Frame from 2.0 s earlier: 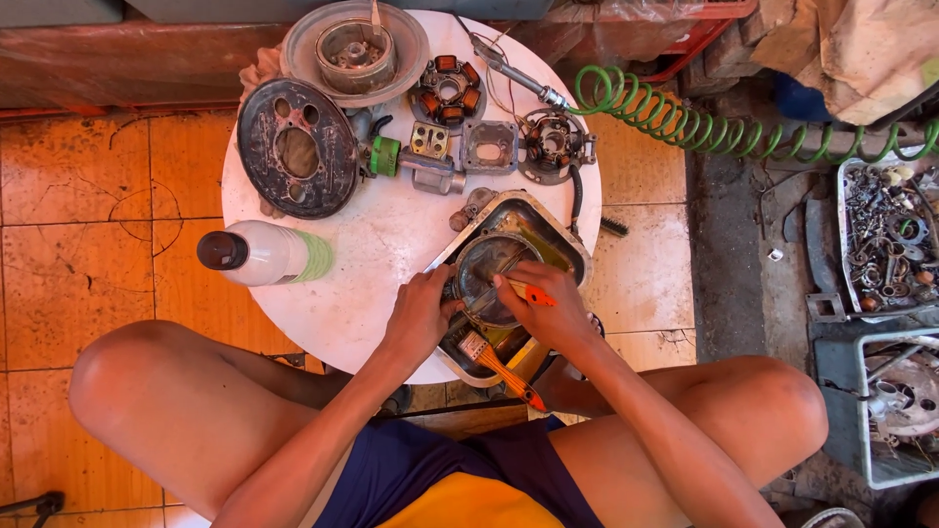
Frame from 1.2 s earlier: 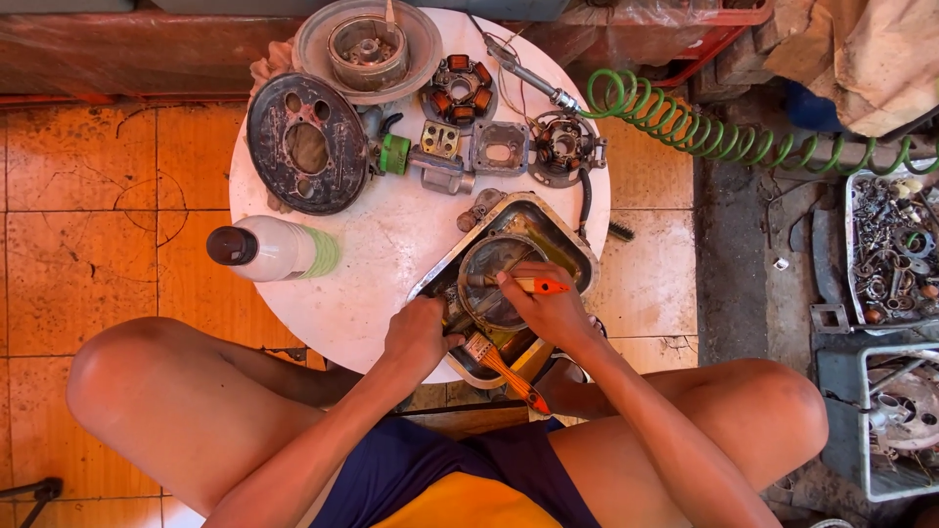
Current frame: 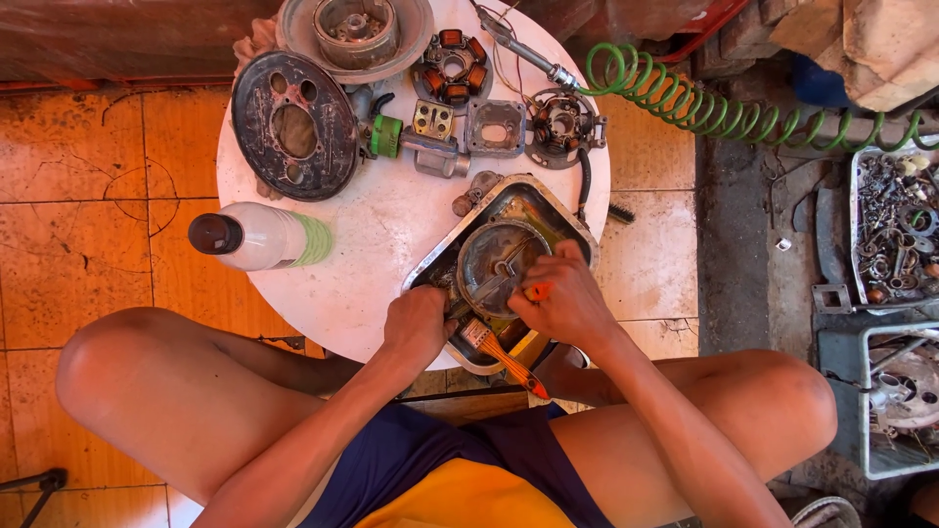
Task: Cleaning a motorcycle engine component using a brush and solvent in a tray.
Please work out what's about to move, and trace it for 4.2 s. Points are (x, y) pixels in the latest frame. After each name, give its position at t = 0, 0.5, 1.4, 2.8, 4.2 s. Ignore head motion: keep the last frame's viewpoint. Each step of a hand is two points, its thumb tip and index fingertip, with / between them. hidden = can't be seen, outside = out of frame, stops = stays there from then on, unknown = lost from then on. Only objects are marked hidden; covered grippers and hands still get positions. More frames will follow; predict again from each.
orange-handled paintbrush: (527, 287) (529, 263) (521, 271) (525, 263) (525, 272)
right hand: (511, 284)/(540, 311) (508, 252)/(511, 250) (506, 258)/(518, 287) (503, 250)/(505, 273) (512, 261)/(534, 291)

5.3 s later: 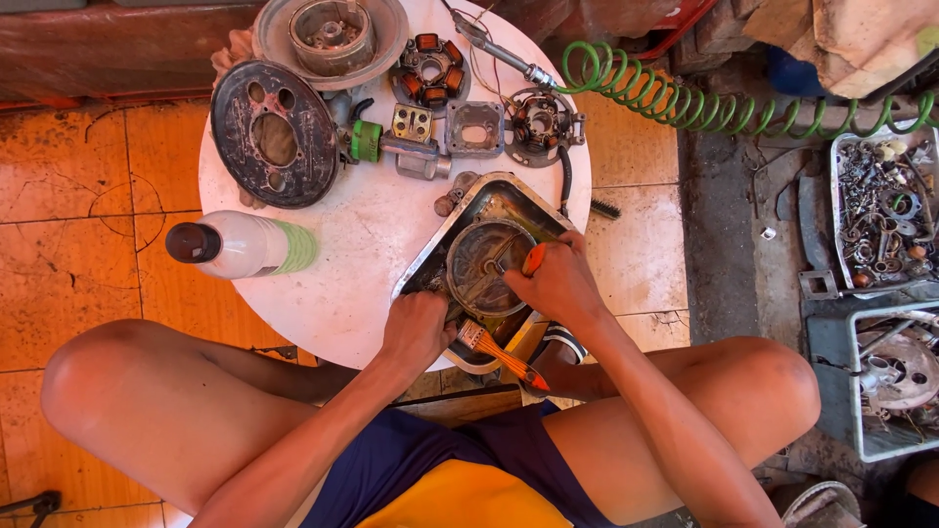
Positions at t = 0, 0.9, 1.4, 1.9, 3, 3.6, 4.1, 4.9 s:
orange-handled paintbrush: (528, 264) (535, 263) (528, 268) (522, 273) (524, 271) (522, 259) (525, 268) (519, 304)
right hand: (511, 267)/(538, 288) (522, 246)/(539, 270) (498, 270)/(530, 275) (499, 272)/(506, 307) (501, 260)/(520, 298) (522, 251)/(540, 277) (509, 258)/(511, 293) (499, 293)/(525, 319)

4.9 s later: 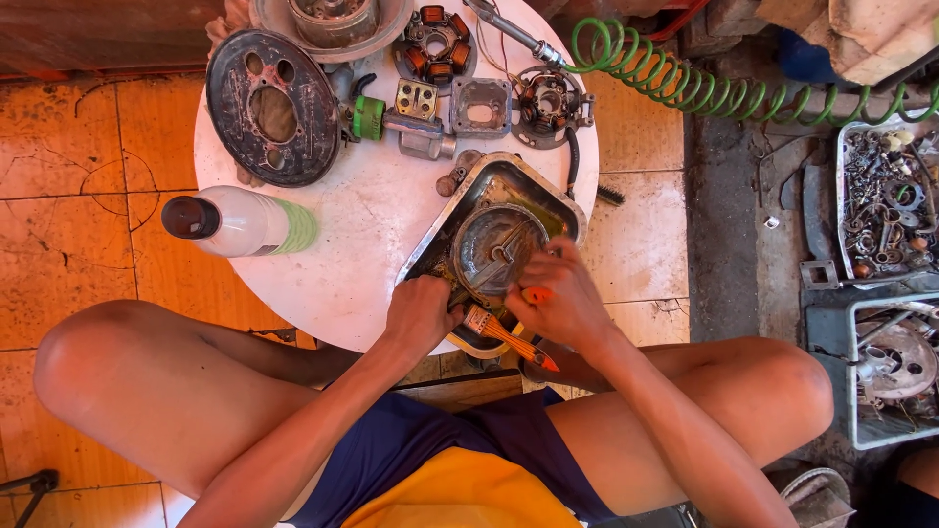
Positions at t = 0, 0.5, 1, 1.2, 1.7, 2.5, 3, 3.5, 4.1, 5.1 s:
orange-handled paintbrush: (527, 292) (545, 267) (551, 253) (555, 251) (541, 259) (538, 260) (536, 261) (531, 255) (510, 269) (532, 253)
right hand: (506, 280)/(532, 307) (530, 245)/(547, 271) (539, 229)/(545, 265) (538, 229)/(553, 260) (531, 237)/(544, 251) (524, 240)/(537, 250) (522, 236)/(535, 244) (507, 237)/(517, 239) (487, 251)/(498, 259) (523, 250)/(538, 277)

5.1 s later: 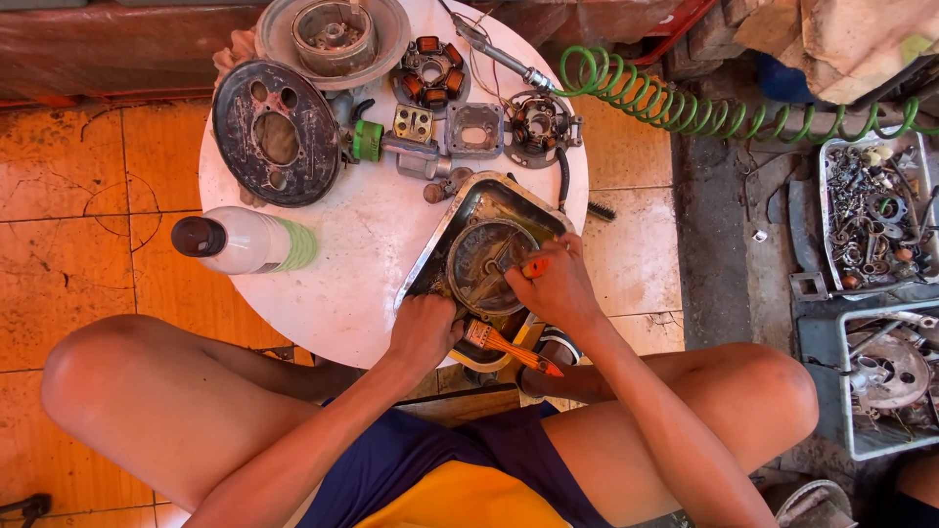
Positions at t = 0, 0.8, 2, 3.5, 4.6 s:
round metal engine cover: (491, 267) (491, 266) (503, 258) (478, 253) (479, 276)
orange-handled paintbrush: (525, 270) (536, 266) (643, 224) (561, 250) (531, 303)
left hand: (462, 328)/(440, 330) (460, 323)/(441, 332) (478, 305)/(459, 327) (448, 301)/(448, 339) (440, 329)/(438, 324)
right hand: (516, 267)/(532, 293) (527, 248)/(542, 265) (631, 208)/(608, 230) (548, 238)/(565, 276) (540, 309)/(525, 287)

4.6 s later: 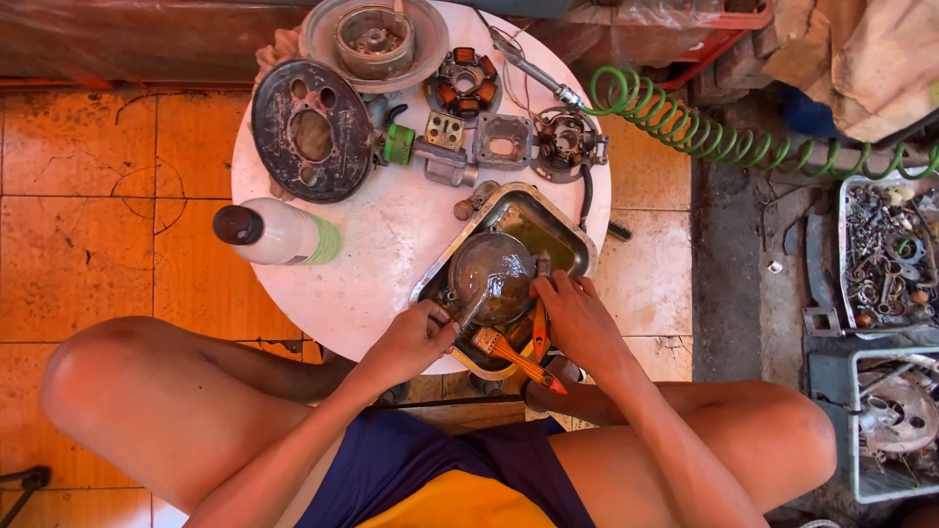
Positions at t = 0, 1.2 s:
left hand: (450, 328)/(447, 323) (419, 314)/(388, 311)

